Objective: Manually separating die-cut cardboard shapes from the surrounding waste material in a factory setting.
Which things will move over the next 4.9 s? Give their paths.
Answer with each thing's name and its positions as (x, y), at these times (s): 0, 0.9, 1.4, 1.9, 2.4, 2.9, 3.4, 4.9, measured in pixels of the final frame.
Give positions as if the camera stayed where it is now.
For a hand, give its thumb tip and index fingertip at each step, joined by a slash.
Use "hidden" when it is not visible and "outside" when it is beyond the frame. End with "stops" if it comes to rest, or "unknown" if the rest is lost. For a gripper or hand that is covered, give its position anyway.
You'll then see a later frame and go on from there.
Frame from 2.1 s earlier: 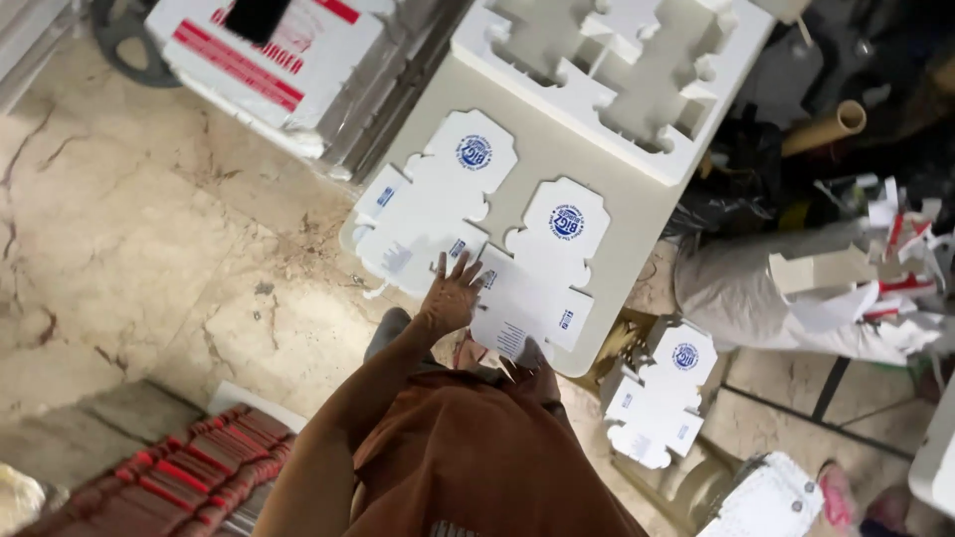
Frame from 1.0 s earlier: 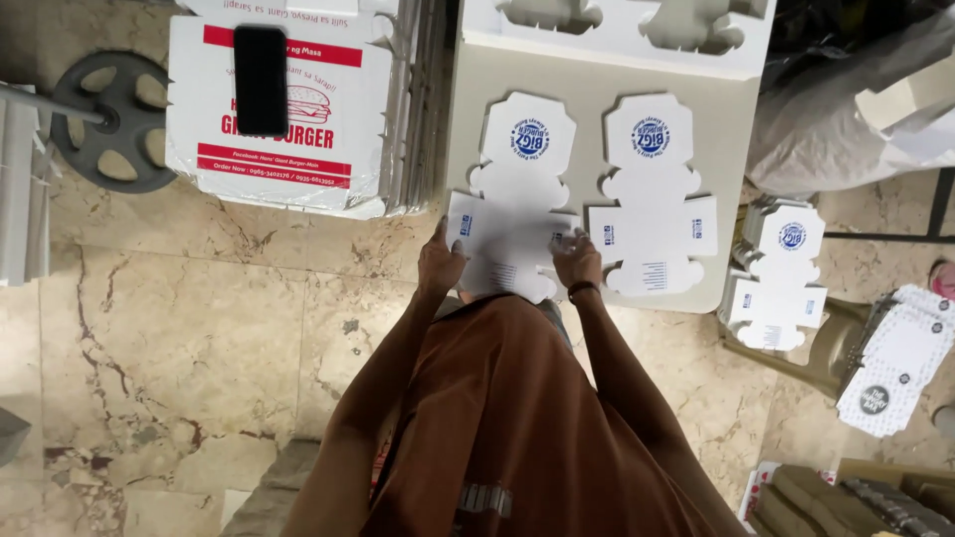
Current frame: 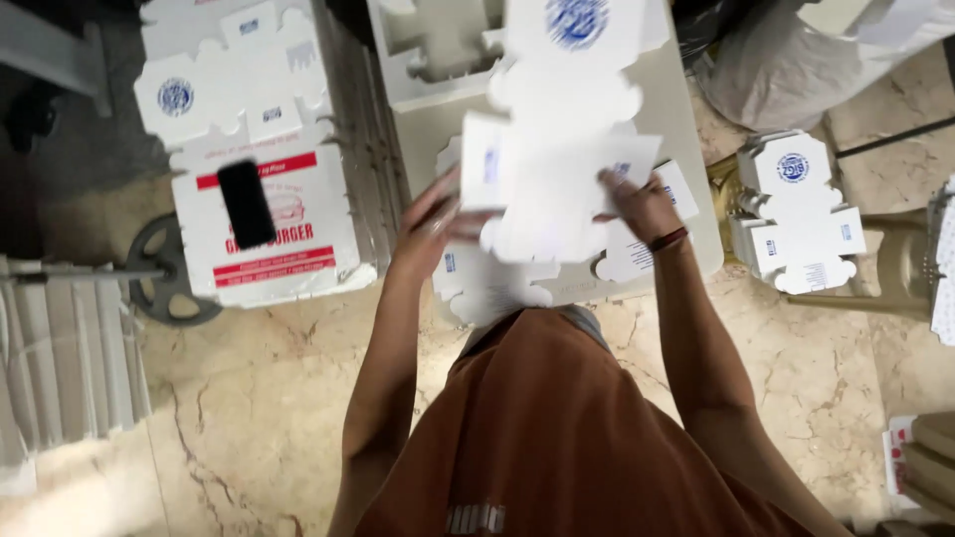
small bundle of white BIGZ box blanks: (560, 134) (506, 251) (526, 153) (552, 139) (495, 184) (499, 210) (534, 231) (511, 246)
left hand: (456, 202)/(458, 163) (484, 229)/(498, 194) (342, 227)/(310, 196) (415, 215)/(406, 202) (418, 210)/(418, 202) (386, 244)/(385, 227) (392, 171)/(365, 142) (430, 136)/(475, 152)
right hand: (609, 182)/(606, 169) (591, 224)/(611, 194) (605, 177)/(604, 182) (769, 139)/(702, 106) (570, 165)/(585, 166) (632, 169)/(618, 175) (552, 224)/(588, 237) (553, 212)/(559, 225)

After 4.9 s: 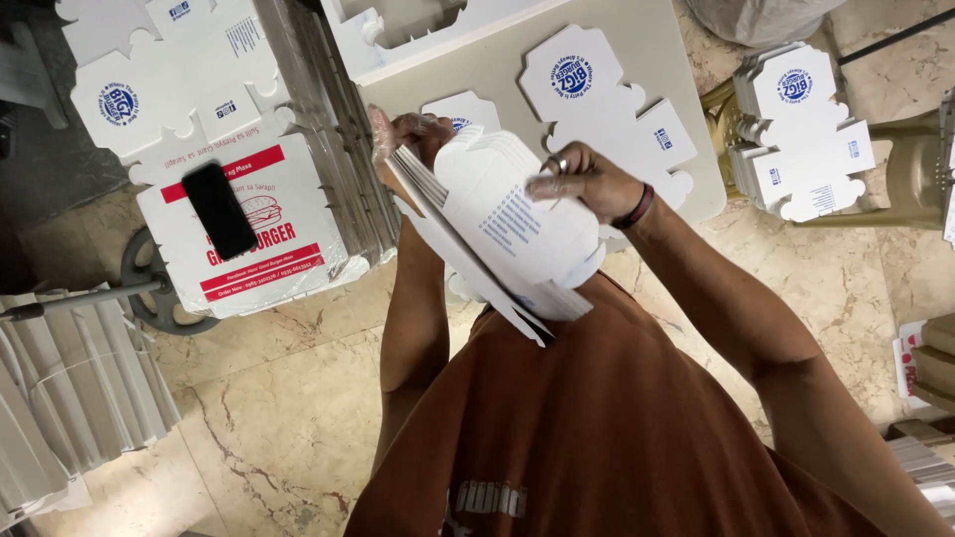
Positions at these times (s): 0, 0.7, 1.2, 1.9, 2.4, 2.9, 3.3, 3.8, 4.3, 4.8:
small bundle of white BIGZ box blanks: (492, 227) (502, 221) (501, 218) (502, 221) (502, 223) (504, 215) (509, 212) (516, 235) stops
left hand: (386, 120)/(438, 132) (387, 145)/(427, 147) (355, 203)/(386, 198) (356, 215)/(382, 203) (362, 214)/(386, 195) (376, 217)/(396, 193) (431, 125)/(448, 97) (412, 123)/(439, 109) (420, 137)/(468, 137) (410, 125)/(458, 130)
right hand: (533, 182)/(541, 195) (537, 153)/(542, 165) (542, 153)/(547, 169) (540, 156)/(544, 168) (543, 161)/(546, 171) (546, 147)/(542, 149) (550, 148)/(579, 128) (551, 284)/(522, 231) (540, 308)/(509, 243) (541, 248)/(548, 239)

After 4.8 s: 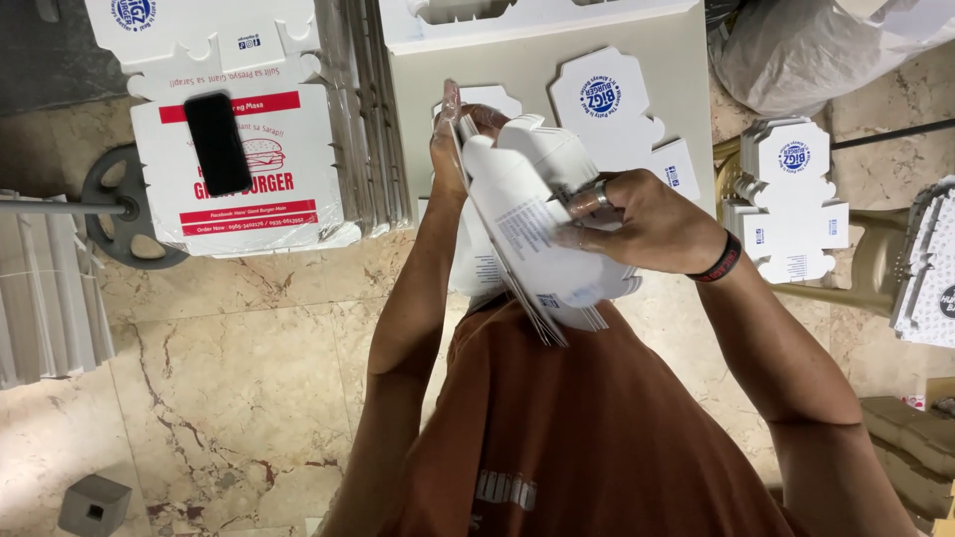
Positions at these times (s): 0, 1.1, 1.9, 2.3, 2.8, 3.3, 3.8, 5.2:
small bundle of white BIGZ box blanks: (530, 231) (337, 297) outside outside stops
stack of white BIGZ box blanks: (477, 209) (477, 209) (477, 209) (477, 209) (491, 207) (550, 184) (618, 190) (567, 248)
left hand: (446, 94)/(492, 111) (219, 238)/(233, 207) outside outside (479, 124)/(487, 96) (506, 90)/(511, 72) (583, 111)/(579, 77) (463, 220)/(470, 205)
right hand: (556, 238)/(562, 233) (680, 214)/(687, 216) (601, 310)/(599, 317) (556, 315)/(551, 323) (511, 269)/(496, 274) (593, 279)/(603, 273) (655, 243)/(679, 262) (660, 302)/(662, 291)

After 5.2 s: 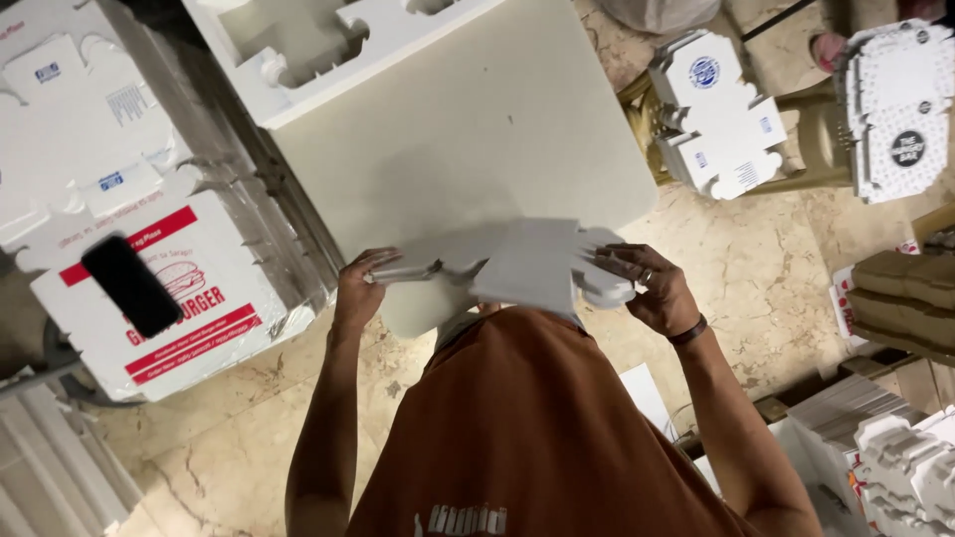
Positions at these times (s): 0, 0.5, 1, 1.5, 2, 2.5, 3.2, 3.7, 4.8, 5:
stack of white BIGZ box blanks: (507, 265) (491, 280) (499, 267) (496, 260) (494, 253) (497, 264) (503, 163) (501, 200) (497, 207) (497, 214)
left hand: (398, 275)/(398, 259) (392, 277)/(396, 266) (375, 271)/(383, 242) (395, 264)/(359, 218) (397, 259)/(364, 221) (393, 271)/(364, 226) (353, 166)/(302, 98) (487, 229)/(479, 195) (482, 240)/(478, 214) (489, 278)/(480, 258)
right hand: (613, 290)/(610, 279) (585, 289)/(582, 273) (605, 264)/(603, 240) (580, 270)/(598, 223) (573, 269)/(599, 214) (570, 280)/(603, 212) (618, 200)/(631, 204) (566, 262)/(587, 243) (569, 276)/(569, 247) (568, 284)/(568, 257)

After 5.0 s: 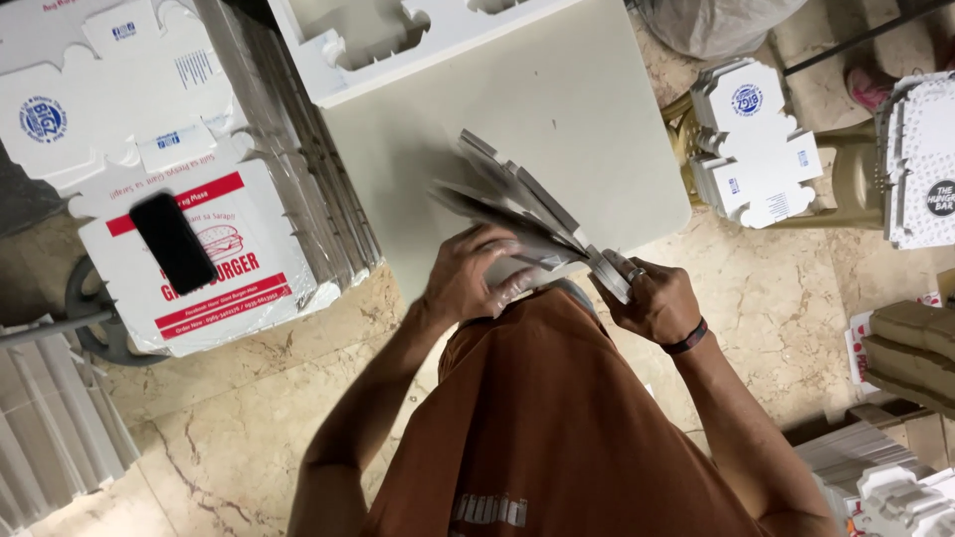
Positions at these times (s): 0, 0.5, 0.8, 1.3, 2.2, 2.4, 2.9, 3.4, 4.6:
stack of white BIGZ box blanks: (537, 216) (527, 232) (517, 236) (518, 237) (539, 234) (544, 233) (557, 228) (587, 207) (570, 213)
left hand: (532, 275)/(525, 255) (513, 288)/(522, 292) (513, 285)/(500, 269) (521, 280)/(504, 270) (523, 268)/(534, 231) (526, 273)/(555, 246) (535, 210)/(549, 206) (419, 204)/(442, 195) (467, 230)/(457, 206)
right hand: (606, 291)/(609, 265) (594, 306)/(596, 274) (585, 310)/(601, 295) (587, 317)/(610, 306) (609, 291)/(609, 263) (610, 288)/(612, 264) (612, 267)/(657, 271) (747, 194)/(718, 177) (661, 229)/(661, 212)

